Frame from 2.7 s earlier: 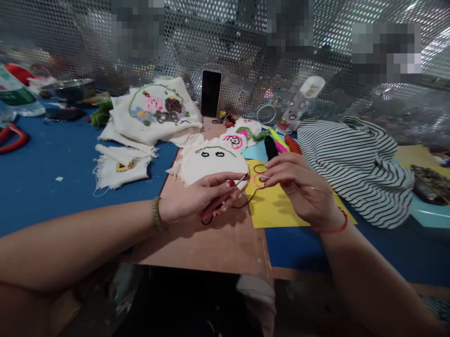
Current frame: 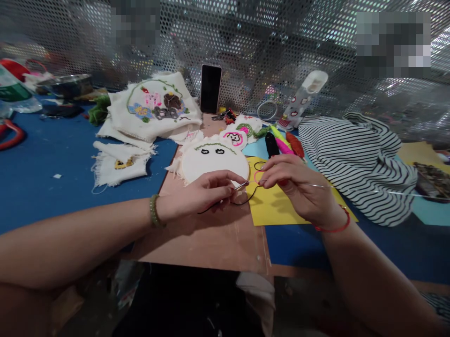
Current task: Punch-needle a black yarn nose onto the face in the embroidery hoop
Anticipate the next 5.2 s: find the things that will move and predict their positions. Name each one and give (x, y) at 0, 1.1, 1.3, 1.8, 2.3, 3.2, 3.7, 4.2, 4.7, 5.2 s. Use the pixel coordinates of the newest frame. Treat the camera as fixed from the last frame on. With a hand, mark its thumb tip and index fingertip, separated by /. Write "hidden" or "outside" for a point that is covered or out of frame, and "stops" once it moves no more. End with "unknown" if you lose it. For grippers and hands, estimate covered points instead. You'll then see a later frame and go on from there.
pink punch needle: (221, 198) (215, 201) (215, 202) (218, 200) (216, 200) (218, 194) (214, 201) (217, 195) (216, 183) (214, 199)
thin wire threader: (323, 186) (319, 182) (319, 182) (320, 186) (323, 232) (313, 198) (309, 177) (300, 176) (323, 166) (301, 176)
left hand: (241, 189)/(246, 186) (241, 191)/(244, 192) (241, 192)/(243, 192) (242, 194)/(244, 195) (239, 191)/(244, 191) (237, 187)/(239, 186) (235, 185)/(238, 182) (241, 177)/(240, 186) (234, 179)/(227, 184) (238, 179)/(234, 186)
right hand: (277, 182)/(263, 192) (275, 183)/(264, 196) (278, 184)/(265, 195) (273, 186)/(265, 199) (265, 201)/(252, 205) (270, 189)/(253, 196) (278, 186)/(261, 190) (269, 180)/(255, 187) (296, 170)/(279, 181) (274, 177)/(261, 188)

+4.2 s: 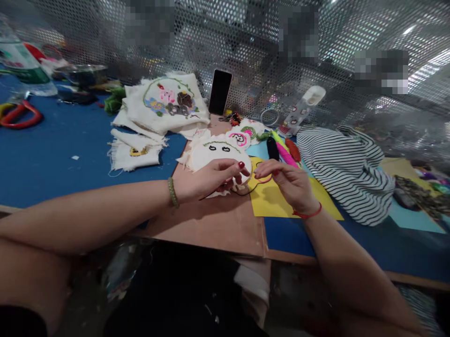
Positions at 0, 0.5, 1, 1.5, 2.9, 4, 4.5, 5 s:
pink punch needle: (225, 184) (225, 174) (223, 187) (229, 186) (234, 185) (232, 196) (231, 192) (229, 188)
black yarn strand: (253, 188) (255, 184) (255, 186) (254, 187) (258, 185) (258, 180) (259, 182) (257, 179)
thin wire threader: (299, 170) (318, 162) (300, 170) (296, 168) (314, 171) (293, 235) (313, 227) (309, 166)
left hand: (248, 169)/(246, 178) (241, 172)/(234, 175) (245, 171)/(240, 178) (244, 180)/(240, 183) (248, 181)/(245, 181) (249, 195)/(250, 178) (248, 187)/(248, 180) (245, 175)/(244, 174)
right hand: (272, 173)/(260, 179) (296, 164)/(281, 174) (278, 169)/(266, 179) (272, 171)/(260, 183) (289, 165)/(266, 171) (253, 178)/(252, 182) (262, 172)/(258, 174) (293, 162)/(268, 163)

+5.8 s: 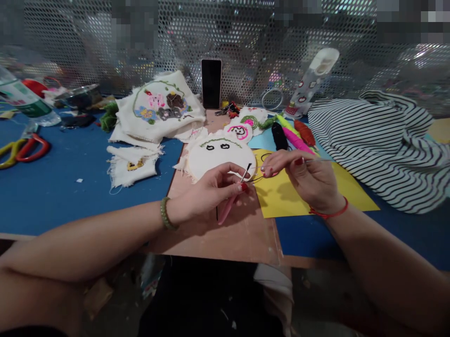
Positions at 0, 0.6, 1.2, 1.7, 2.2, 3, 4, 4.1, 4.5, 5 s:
pink punch needle: (232, 198) (232, 200) (228, 191) (224, 196) (226, 189) (227, 190) (227, 190) (227, 190) (227, 194) (225, 198)
thin wire threader: (316, 158) (315, 160) (341, 192) (347, 233) (344, 248) (349, 231) (346, 249) (345, 248) (345, 229) (350, 196)
left hand: (251, 189)/(245, 181) (253, 191)/(247, 182) (249, 185)/(246, 187) (247, 179)/(239, 188) (246, 186)/(239, 192) (247, 182)/(240, 190) (248, 182)/(242, 189) (249, 183)/(246, 185) (252, 185)/(246, 190) (247, 180)/(240, 183)
right hand: (292, 160)/(271, 176) (286, 162)/(270, 179) (280, 179)/(268, 189) (270, 190)/(262, 197) (268, 198)/(258, 202) (275, 201)/(265, 204) (269, 198)/(260, 200) (270, 199)/(261, 201) (274, 203)/(264, 207) (285, 196)/(270, 206)

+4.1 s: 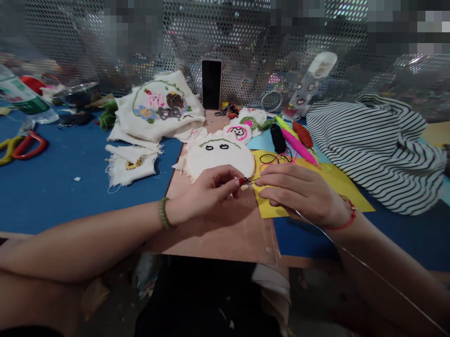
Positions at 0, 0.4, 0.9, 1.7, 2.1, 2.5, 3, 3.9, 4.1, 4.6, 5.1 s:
pink punch needle: (225, 190) (225, 194) (223, 198) (220, 196) (219, 196) (223, 184) (245, 179) (262, 176) (269, 162) (285, 152) (280, 158)
black yarn strand: (254, 181) (254, 181) (252, 180) (260, 175) (256, 179) (255, 179) (237, 199) (256, 199) (263, 202) (277, 202) (276, 206)
thin wire threader: (340, 247) (340, 229) (345, 197) hidden hidden hidden hidden hidden hidden hidden hidden
left hand: (248, 183)/(244, 185) (251, 185)/(244, 190) (246, 180)/(239, 183) (244, 174)/(232, 177) (241, 168)/(233, 173) (233, 151)/(227, 158) (219, 151)/(220, 154) (222, 153)/(222, 154) (219, 152)/(219, 153) (249, 224)/(249, 222) (227, 157)/(235, 154)
right hand: (267, 199)/(258, 201) (272, 204)/(262, 207) (282, 196)/(267, 207) unknown

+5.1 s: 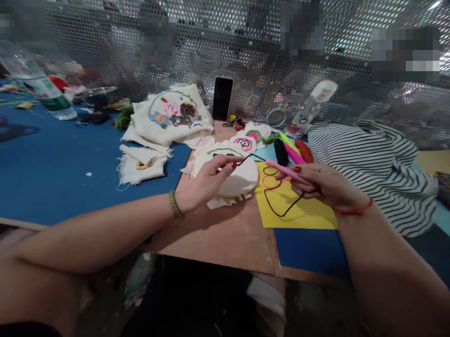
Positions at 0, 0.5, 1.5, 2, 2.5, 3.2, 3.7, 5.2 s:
pink punch needle: (285, 170) (280, 174) (274, 178) (271, 180) (274, 175) (277, 170) (283, 168) (249, 176)
black yarn strand: (279, 215) (280, 218) (277, 220) (275, 221) (276, 218) (278, 216) (279, 213) (262, 211)
left hand: (235, 165)/(243, 163) (242, 174)/(237, 178) (244, 182)/(248, 169) (239, 166)/(247, 166) (239, 172)/(245, 170) (238, 175)/(237, 181) (239, 172)/(235, 178) (234, 163)/(240, 160)
right hand: (290, 169)/(279, 183) (287, 174)/(276, 186) (280, 178)/(274, 186) (279, 180)/(270, 189) (279, 176)/(271, 181) (287, 171)/(274, 179) (295, 168)/(287, 181) (262, 190)/(254, 188)

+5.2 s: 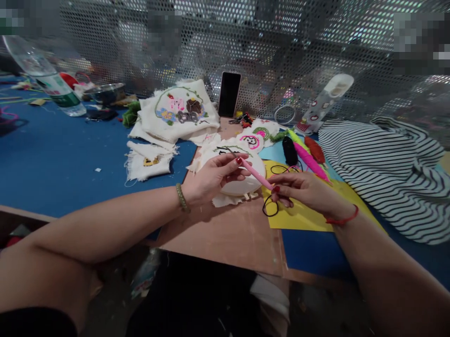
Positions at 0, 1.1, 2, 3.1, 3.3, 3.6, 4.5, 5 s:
pink punch needle: (257, 175) (255, 171) (258, 174) (258, 175) (260, 175) (265, 167) (269, 169) (271, 168)
black yarn strand: (269, 211) (280, 191) (277, 188) (279, 190) (279, 188) (279, 189) stops
left hand: (241, 161)/(247, 158) (238, 158)/(241, 156) (241, 162)/(246, 162) (241, 164)/(248, 162) (243, 166)/(249, 163) (239, 159)/(242, 151) (237, 156)/(239, 161) (240, 161)/(240, 160)
right hand: (270, 189)/(261, 187) (289, 180)/(284, 182) (271, 190)/(263, 181) (274, 183)/(268, 177) (267, 185)/(261, 178) (274, 178)/(269, 175) (280, 177)/(273, 173) (282, 174)/(277, 170)

